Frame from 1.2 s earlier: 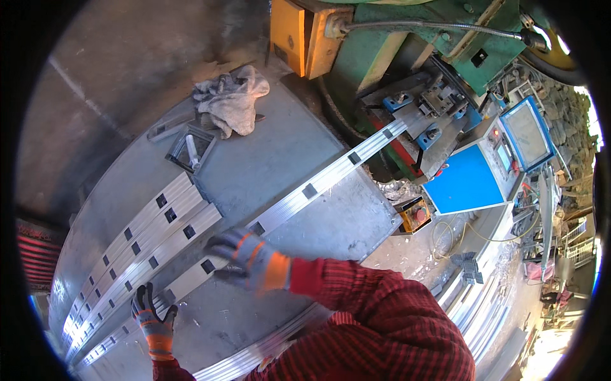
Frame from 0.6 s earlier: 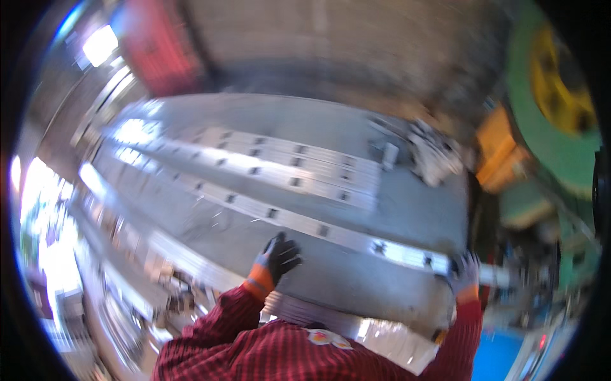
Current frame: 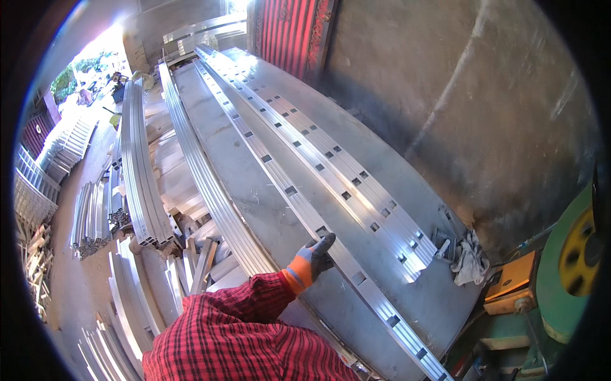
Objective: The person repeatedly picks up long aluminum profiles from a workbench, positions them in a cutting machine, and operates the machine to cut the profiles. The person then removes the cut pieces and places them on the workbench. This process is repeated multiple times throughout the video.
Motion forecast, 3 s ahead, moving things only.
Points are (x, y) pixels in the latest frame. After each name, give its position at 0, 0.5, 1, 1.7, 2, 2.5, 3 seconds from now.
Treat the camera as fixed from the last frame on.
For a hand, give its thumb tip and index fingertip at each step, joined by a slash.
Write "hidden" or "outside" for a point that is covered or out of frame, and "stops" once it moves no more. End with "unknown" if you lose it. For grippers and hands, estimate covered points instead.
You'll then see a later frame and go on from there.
long aluminum profile with square holes: (291, 192) (289, 166) (278, 138) (308, 147) (319, 160) (333, 176) (337, 179)
left hand: (330, 236)/(335, 239) (282, 149)/(288, 154) (264, 110)/(267, 113) (275, 131)/(278, 130) (290, 145)/(292, 145) (308, 152)/(307, 149) (314, 158)/(315, 154)
right hand: outside/(461, 378) (411, 339)/(437, 321) (380, 282)/(404, 256) (394, 253)/(408, 240) (421, 272)/(430, 266) (412, 274)/(418, 273) (416, 273)/(415, 274)

